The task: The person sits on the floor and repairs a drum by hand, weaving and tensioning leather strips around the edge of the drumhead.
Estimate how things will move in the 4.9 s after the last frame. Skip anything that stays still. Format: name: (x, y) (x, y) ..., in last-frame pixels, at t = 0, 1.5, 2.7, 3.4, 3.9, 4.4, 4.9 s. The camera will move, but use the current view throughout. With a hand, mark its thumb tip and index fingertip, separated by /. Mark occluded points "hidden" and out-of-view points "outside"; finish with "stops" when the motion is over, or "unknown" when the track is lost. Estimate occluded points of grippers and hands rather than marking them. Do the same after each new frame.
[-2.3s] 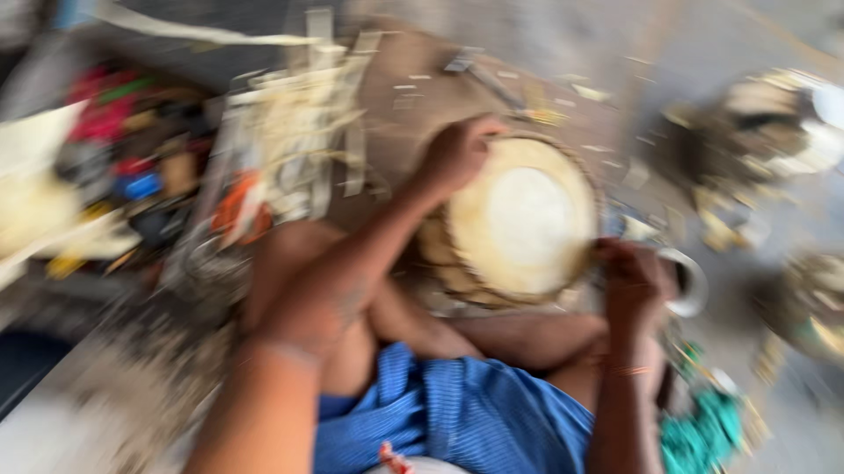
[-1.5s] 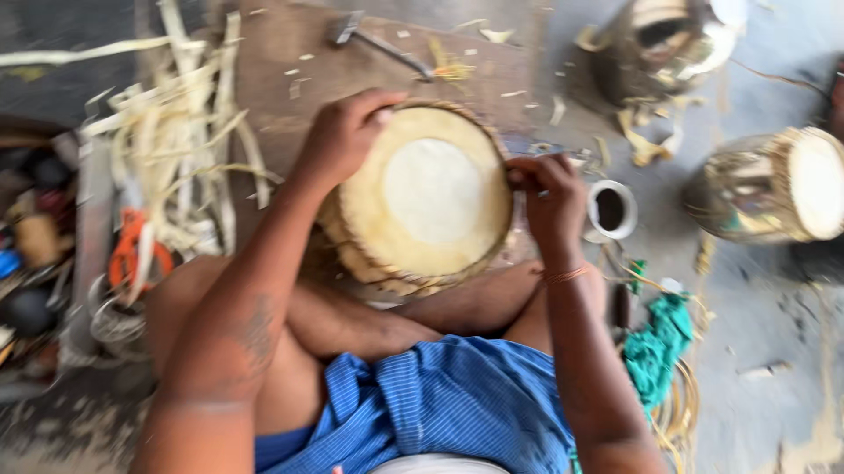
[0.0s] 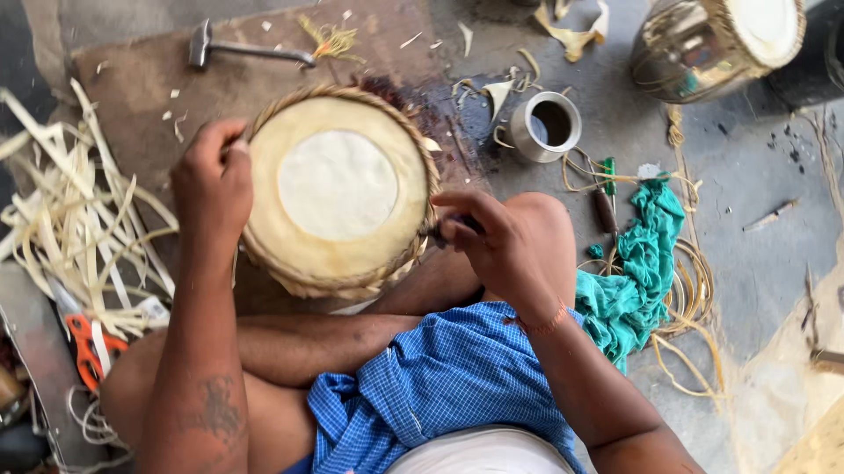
drum with cream skin head and braided rim: (339, 187) (336, 201) (338, 208) (339, 210) (335, 211) (337, 214) (334, 219)
small dark wet rag: (442, 226) hidden hidden (540, 139) (550, 132) (583, 112) (377, 138)
left hand: (243, 137)/(241, 119) (275, 147)/(266, 115) (276, 144)/(280, 114) (282, 141)/(277, 119) (279, 143)/(273, 124) (264, 145)/(261, 131) (280, 147)/(282, 120)
right hand: (447, 233)/(439, 211) (419, 201)/(435, 202) (427, 179)/(431, 174) (542, 135)/(545, 125) (553, 125)/(552, 116) (572, 109)/(577, 97) (380, 147)/(375, 130)

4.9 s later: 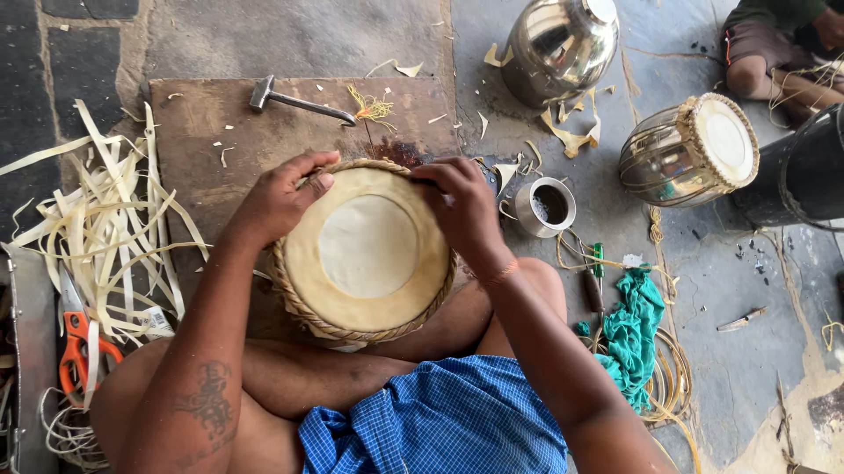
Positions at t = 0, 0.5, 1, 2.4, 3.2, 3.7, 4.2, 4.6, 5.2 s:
small dark wet rag: (419, 180) (443, 195) (464, 209) hidden hidden hidden hidden hidden hidden
left hand: (333, 179)/(336, 157) (336, 180)/(343, 164) (333, 179)/(337, 163) (343, 176)/(345, 160) (344, 176)/(346, 159) (342, 178)/(345, 160) (346, 177)/(339, 156) (354, 176)/(362, 154) (353, 171)/(361, 151)
right hand: (420, 189)/(419, 174) (423, 201)/(423, 193) (463, 214)/(462, 202) (434, 198)/(433, 189) (449, 201)/(450, 194) (411, 174)/(408, 162) (467, 215)/(461, 206) (435, 188)/(431, 180) (420, 164)/(414, 155)

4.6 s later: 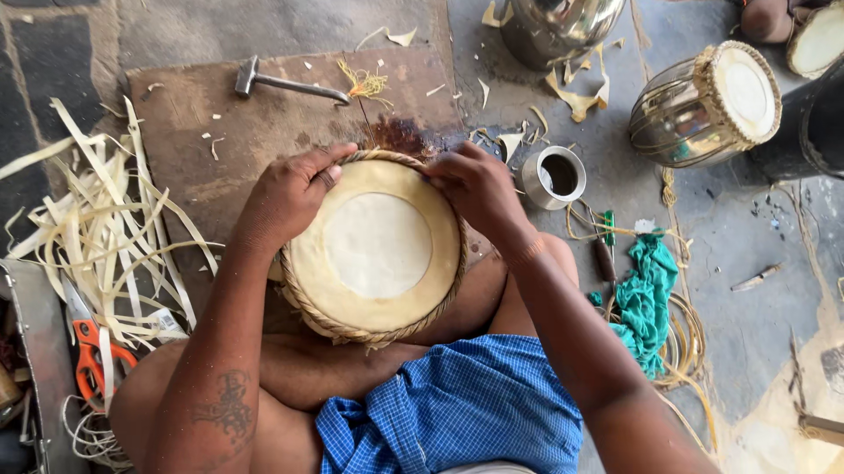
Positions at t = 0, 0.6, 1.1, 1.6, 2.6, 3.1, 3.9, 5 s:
small dark wet rag: hidden hidden (470, 205) (478, 247) (572, 154) (514, 148) (389, 135) (473, 219)
left hand: (343, 172)/(351, 147) (343, 166)/(351, 144) (345, 172)/(353, 148) (313, 181)/(323, 158) (349, 193)/(337, 145) (342, 194)/(336, 150) (329, 175)/(334, 146) (318, 169)/(326, 145)
right hand: (433, 180)/(427, 171) (415, 154)/(408, 145) (476, 215)/(470, 203) (496, 256)/(492, 242) (575, 159)/(576, 147) (363, 167)/(352, 160) (399, 154)/(393, 144) (478, 222)/(465, 208)

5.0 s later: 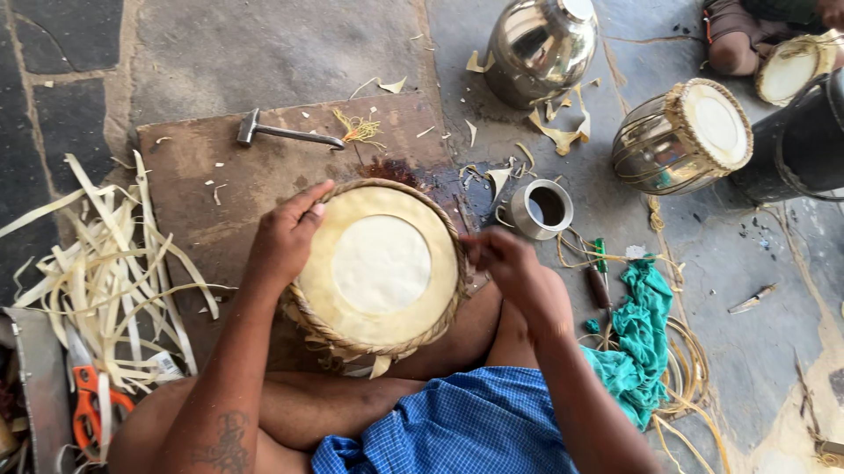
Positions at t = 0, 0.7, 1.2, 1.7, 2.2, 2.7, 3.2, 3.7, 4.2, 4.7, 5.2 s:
small dark wet rag: (467, 246) (533, 205) (491, 164) (389, 172) (458, 197) (436, 207) (363, 180) (474, 242) (456, 230) (438, 217) (385, 168)
left hand: (321, 207)/(327, 185) (343, 218)/(336, 185) (355, 217)/(349, 179) (338, 205)/(345, 181) (332, 204)/(339, 180) (336, 204)/(342, 182) (337, 205)/(343, 183) (323, 214)/(330, 192) (335, 213)/(335, 185) stops
right hand: (471, 249)/(459, 236) (539, 205)/(536, 197) (504, 175)/(499, 159) (401, 185)/(395, 177) (466, 201)/(460, 190) (437, 214)/(432, 208) (370, 179)/(366, 173) (479, 245)/(477, 231) (359, 192)/(355, 186) (450, 221)/(444, 211) (396, 187)/(390, 178)

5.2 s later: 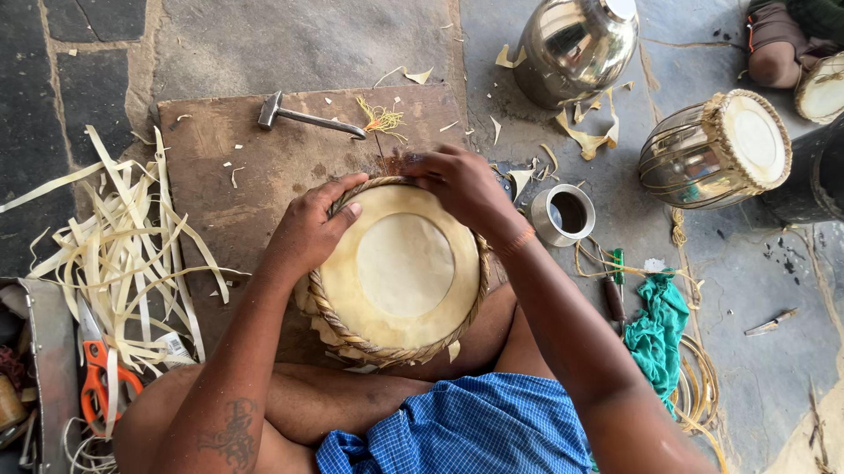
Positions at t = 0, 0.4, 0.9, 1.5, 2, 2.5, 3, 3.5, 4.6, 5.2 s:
small dark wet rag: (410, 161) (494, 236) (489, 234) (483, 230) (397, 175) (471, 214) (403, 159) hidden (549, 167) (406, 181)
left hand: (359, 206)/(362, 176) (359, 213)/(360, 181) (364, 210)/(361, 172) (364, 216)/(357, 178) (366, 219)/(357, 174) (363, 221)/(348, 181) (358, 208)/(357, 177) (348, 211)/(342, 178) (363, 212)/(358, 178) (363, 219)/(356, 184)
right hand: (420, 182)/(414, 172) (501, 249)/(498, 232) (390, 184)/(385, 176) (488, 237)/(485, 224) (402, 183)/(399, 176) (476, 220)/(473, 207) (417, 180)/(410, 172) (555, 249)/(553, 231) (553, 180)/(549, 158) (418, 206)/(407, 196)

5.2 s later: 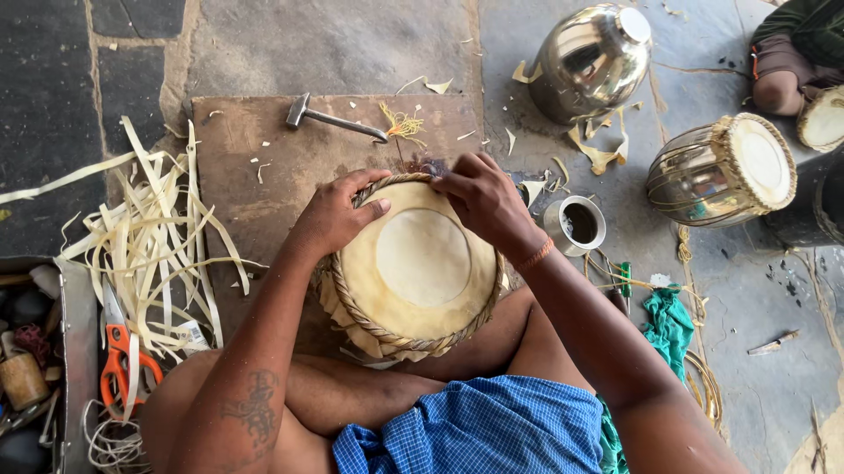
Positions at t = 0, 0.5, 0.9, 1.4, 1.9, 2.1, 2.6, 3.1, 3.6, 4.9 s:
small dark wet rag: (435, 170) (437, 169) (442, 171) (482, 198) (448, 174) (435, 164) (466, 180) (448, 172) (430, 165) (410, 169)
left hand: (391, 205)/(384, 172) (390, 205)/(384, 171) (390, 203)/(382, 171) (384, 203)/(365, 178) (391, 202)/(381, 172) (389, 203)/(379, 181) (380, 202)/(363, 178) (389, 205)/(377, 176) (388, 205)/(374, 177) (395, 205)/(388, 169)
right hand: (444, 194)/(435, 184) (445, 181)/(444, 175) (449, 179)/(448, 174) (496, 205)/(483, 193) (400, 173)/(398, 169) (445, 185)/(443, 180) (470, 185)/(467, 173) (412, 176)/(411, 173) (438, 176)/(433, 170) (419, 179)/(415, 174)

